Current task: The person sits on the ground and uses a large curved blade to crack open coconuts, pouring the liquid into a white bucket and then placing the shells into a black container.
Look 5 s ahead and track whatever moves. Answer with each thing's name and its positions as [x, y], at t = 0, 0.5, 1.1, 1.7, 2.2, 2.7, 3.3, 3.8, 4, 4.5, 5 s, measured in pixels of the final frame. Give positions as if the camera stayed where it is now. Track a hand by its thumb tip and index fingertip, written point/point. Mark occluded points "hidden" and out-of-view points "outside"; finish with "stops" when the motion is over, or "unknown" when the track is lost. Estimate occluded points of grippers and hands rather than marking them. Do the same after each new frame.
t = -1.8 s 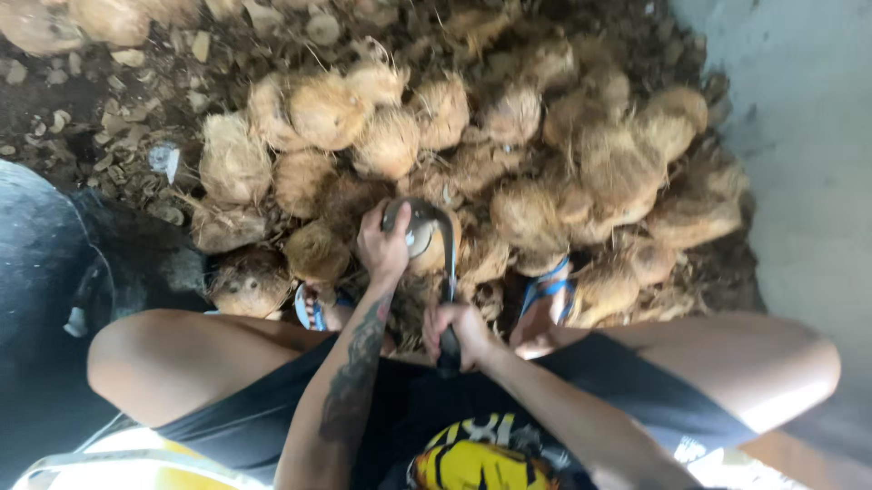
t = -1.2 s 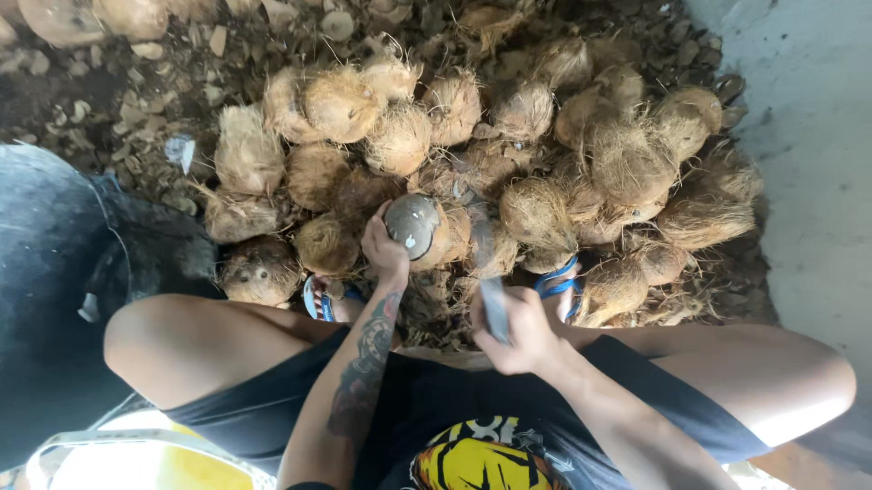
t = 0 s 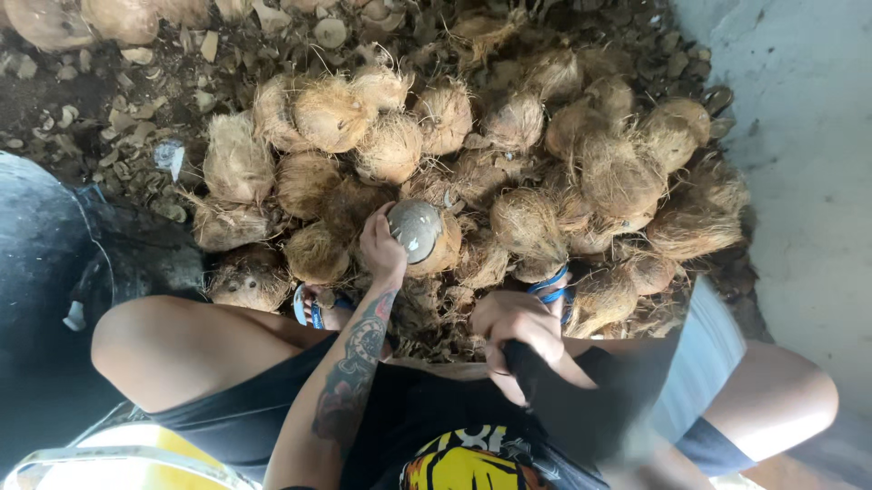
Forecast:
partly shelled coconut: [416, 233] [419, 236] [419, 232] [413, 247] [412, 243] [415, 247] [415, 240] [415, 238] [415, 242] [409, 247] [406, 249]
large curved blade: [627, 395] [460, 274] [607, 406] [502, 246] [446, 270] [440, 279] [448, 270] [449, 267] [453, 268] [498, 246] [479, 260]
left hand: [378, 218]/[393, 206] [412, 225]/[401, 205] [400, 209]/[392, 205] [412, 223]/[390, 218] [385, 211]/[387, 222] [397, 214]/[397, 220] [395, 204]/[398, 216] [395, 200]/[394, 213] [385, 210]/[390, 225] [391, 208]/[377, 224] [392, 217]/[394, 227]
right hand: [490, 337]/[494, 349] [452, 312]/[449, 339] [489, 332]/[488, 339] [481, 307]/[483, 317] [470, 327]/[476, 327] [457, 334]/[461, 344] [475, 331]/[471, 324] [473, 331]/[475, 328] [470, 323]/[476, 328] [488, 306]/[488, 314] [490, 309]/[496, 321]

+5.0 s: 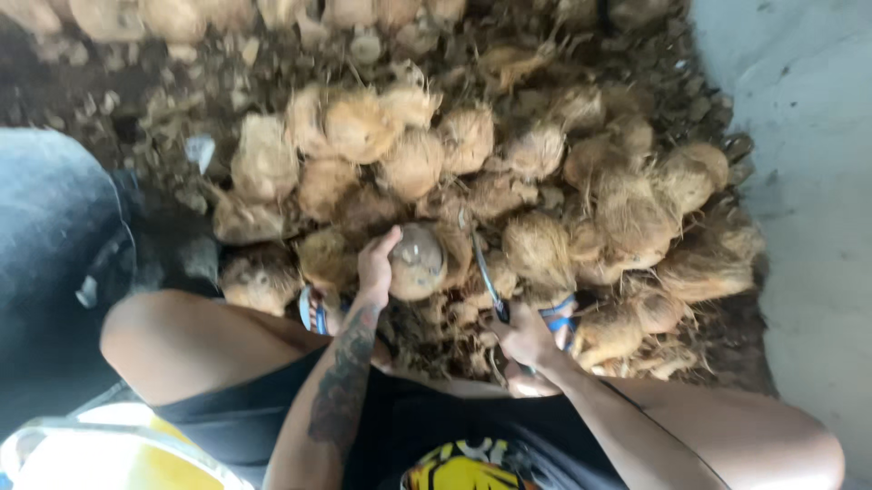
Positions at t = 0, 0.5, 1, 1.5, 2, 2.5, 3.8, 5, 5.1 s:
large curved blade: [486, 279] [486, 275] [490, 275] [454, 290] [497, 275] [476, 280] [443, 298] [474, 296] [502, 314]
left hand: [405, 228]/[406, 238] [402, 235]/[403, 241] [403, 228]/[405, 237] [408, 231]/[410, 240] [391, 236]/[381, 245] [386, 232]/[365, 245] [391, 237]/[374, 248] [394, 243]/[387, 239] [394, 241]/[388, 240]
right hand: [493, 329]/[497, 342] [497, 334]/[497, 338] [494, 328]/[500, 337] [470, 344]/[475, 352] [482, 327]/[479, 333] [482, 337]/[490, 345] [471, 354]/[472, 355] [490, 359]/[496, 365] [485, 365]/[486, 370]

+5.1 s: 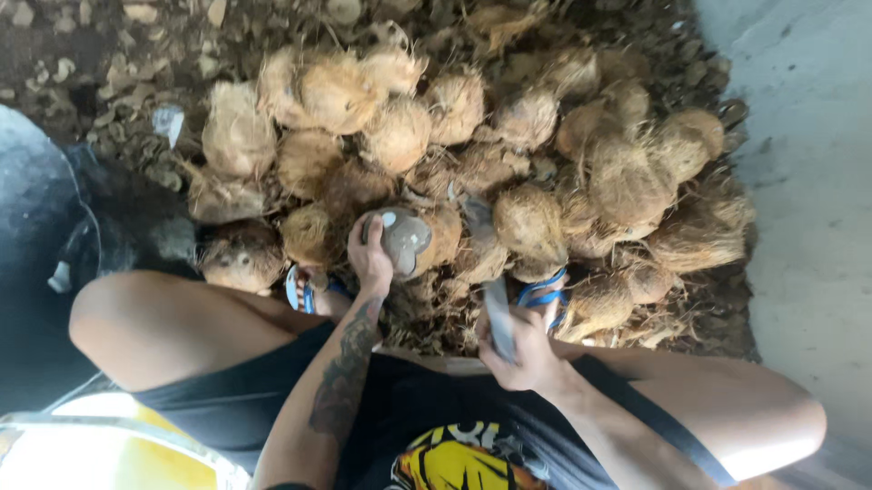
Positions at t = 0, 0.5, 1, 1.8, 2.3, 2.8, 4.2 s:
large curved blade: [492, 286] [467, 285] [460, 279] [443, 293] [502, 285] [453, 276] [458, 281]
left hand: [378, 214]/[372, 214] [368, 219]/[368, 212] [369, 228]/[366, 219] [365, 227]/[364, 222] [367, 228]/[362, 222] [378, 230]/[368, 222] [371, 220]/[385, 228]
right hand: [477, 338]/[478, 343] [464, 336]/[477, 350] [460, 330]/[473, 352] [451, 343]/[454, 336] [453, 379]/[457, 389] [459, 335]/[470, 344] [439, 357]/[446, 363]

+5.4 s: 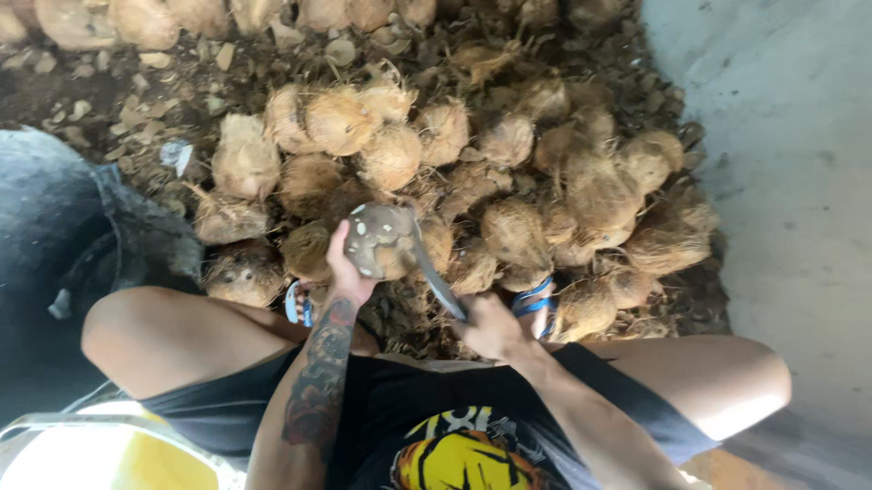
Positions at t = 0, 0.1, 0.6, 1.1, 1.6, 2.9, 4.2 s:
partly shelled coconut: [379, 241] [388, 247] [390, 255] [395, 252] [389, 255] [391, 250] [387, 242]
large curved blade: [432, 276] [473, 306] [453, 299] [451, 303] [468, 319] [461, 290] [539, 289]
left hand: [343, 218]/[368, 217] [351, 222]/[375, 221] [351, 227]/[374, 227] [356, 233]/[383, 235] [355, 228]/[383, 231] [350, 219]/[373, 219] [353, 213]/[370, 216]
right hand: [451, 327]/[458, 326] [468, 340]/[470, 349] [462, 343]/[473, 365] [461, 336]/[465, 310] [471, 327]/[470, 326] [478, 350]/[484, 353] [480, 333]/[481, 334]

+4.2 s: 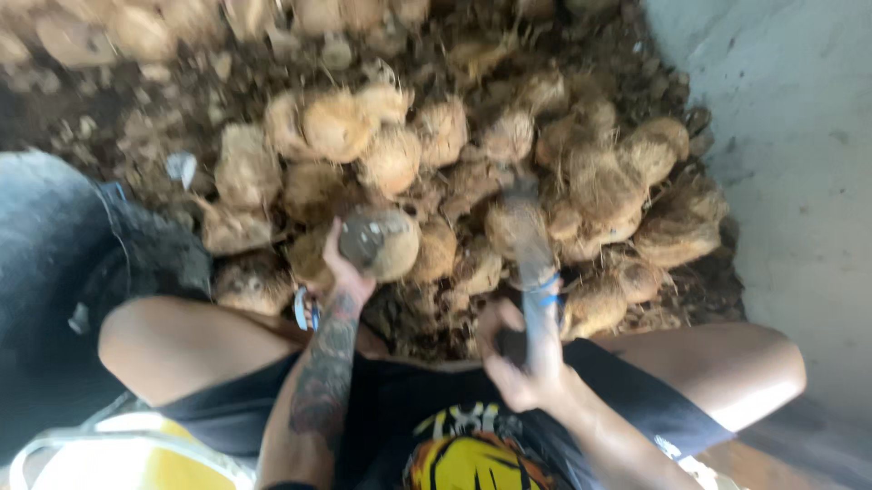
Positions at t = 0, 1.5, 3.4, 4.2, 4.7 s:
partly shelled coconut: [377, 242] [378, 252] [405, 257] [379, 233] [384, 247]
large curved blade: [531, 279] [448, 309] [561, 376] [484, 258] [487, 302]
left hand: [339, 216]/[358, 217] [339, 239]/[366, 230] [385, 232]/[396, 226] [337, 216]/[376, 210] [350, 221]/[361, 214]
right hand: [476, 327]/[477, 328] [464, 347]/[463, 328] [503, 341]/[491, 333] [480, 330]/[481, 333] [475, 325]/[483, 342]

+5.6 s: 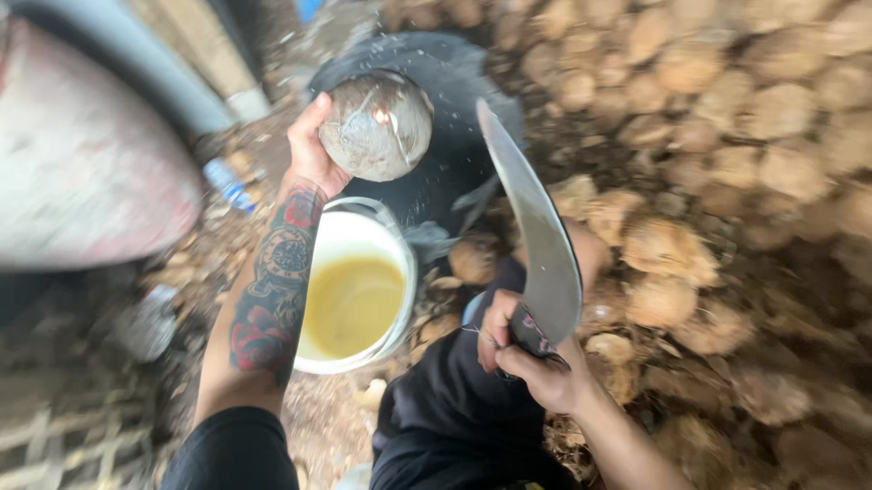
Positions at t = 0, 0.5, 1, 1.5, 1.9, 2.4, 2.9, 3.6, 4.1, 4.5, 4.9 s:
partly shelled coconut: [376, 125] [260, 232] [261, 234] [227, 237] [227, 226] [229, 221] [237, 221] [242, 226] [247, 224] stops
large curved blade: [540, 238] [346, 293] [367, 293] [359, 288] [360, 282] [353, 282] [356, 282] [364, 283] stops
left hand: [324, 106]/[374, 102] [242, 242]/[256, 181] [269, 269]/[258, 195] [241, 282]/[233, 194] [236, 280]/[239, 188] [241, 276]/[250, 183] [243, 277]/[255, 186] [251, 278]/[263, 191] [256, 277]/[268, 189] stops
right hand: [498, 358]/[511, 354] [354, 355]/[375, 376] [386, 332]/[393, 341] [385, 314]/[386, 320] [380, 304]/[390, 311] [378, 307]/[383, 313] [376, 310]/[381, 316] [379, 315]/[384, 323] stops

